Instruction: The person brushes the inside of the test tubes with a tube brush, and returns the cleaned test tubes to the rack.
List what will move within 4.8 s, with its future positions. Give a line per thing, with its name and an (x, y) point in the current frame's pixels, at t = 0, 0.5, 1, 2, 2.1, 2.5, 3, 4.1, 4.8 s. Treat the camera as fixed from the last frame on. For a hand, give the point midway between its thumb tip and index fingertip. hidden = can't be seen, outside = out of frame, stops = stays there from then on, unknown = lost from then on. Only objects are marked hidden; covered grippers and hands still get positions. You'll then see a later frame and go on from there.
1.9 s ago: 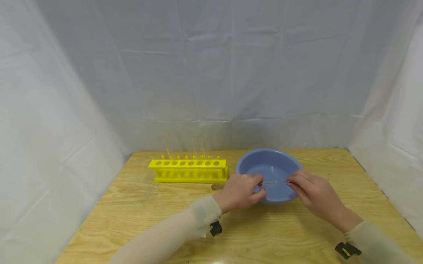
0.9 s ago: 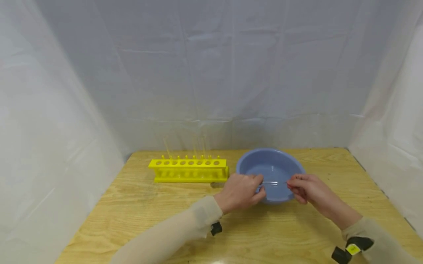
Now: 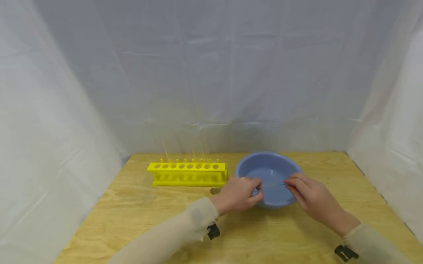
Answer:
right hand: (277, 183) (276, 187) (278, 188) (275, 185) (276, 186) (277, 191) (278, 194) (277, 190) (282, 183)

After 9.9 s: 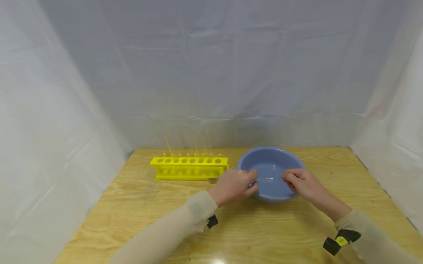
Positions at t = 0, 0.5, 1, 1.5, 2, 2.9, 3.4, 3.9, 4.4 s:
wire tube brush with brown bristles: (249, 180) (267, 178) (273, 176) (286, 174) (305, 169) (300, 179) stops
clear glass test tube: (241, 180) (234, 179) (233, 179) (228, 179) (221, 177) (224, 167) (230, 164) (230, 159) (228, 158)
left hand: (247, 179) (241, 181) (239, 181) (234, 180) (227, 179) (231, 168) (233, 165) stops
right hand: (278, 178) (297, 177) (305, 176) (319, 174) (339, 172) (327, 180) (326, 181) stops

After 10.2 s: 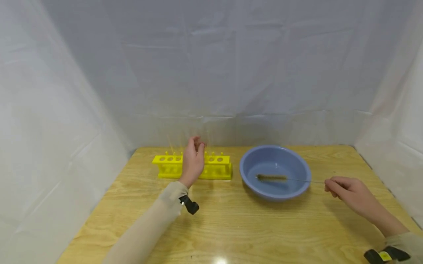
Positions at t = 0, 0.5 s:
clear glass test tube: (200, 143) (198, 135)

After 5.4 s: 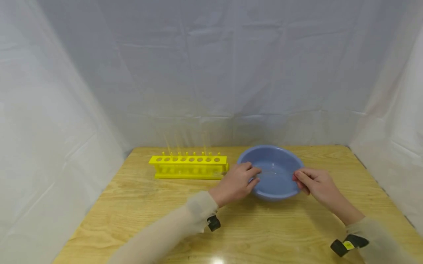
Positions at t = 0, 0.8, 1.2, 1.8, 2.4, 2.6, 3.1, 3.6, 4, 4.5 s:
right hand: (288, 175) (276, 177) (280, 176) (282, 177) (283, 178) (283, 179) (288, 180) (281, 176) (285, 180) (285, 185)

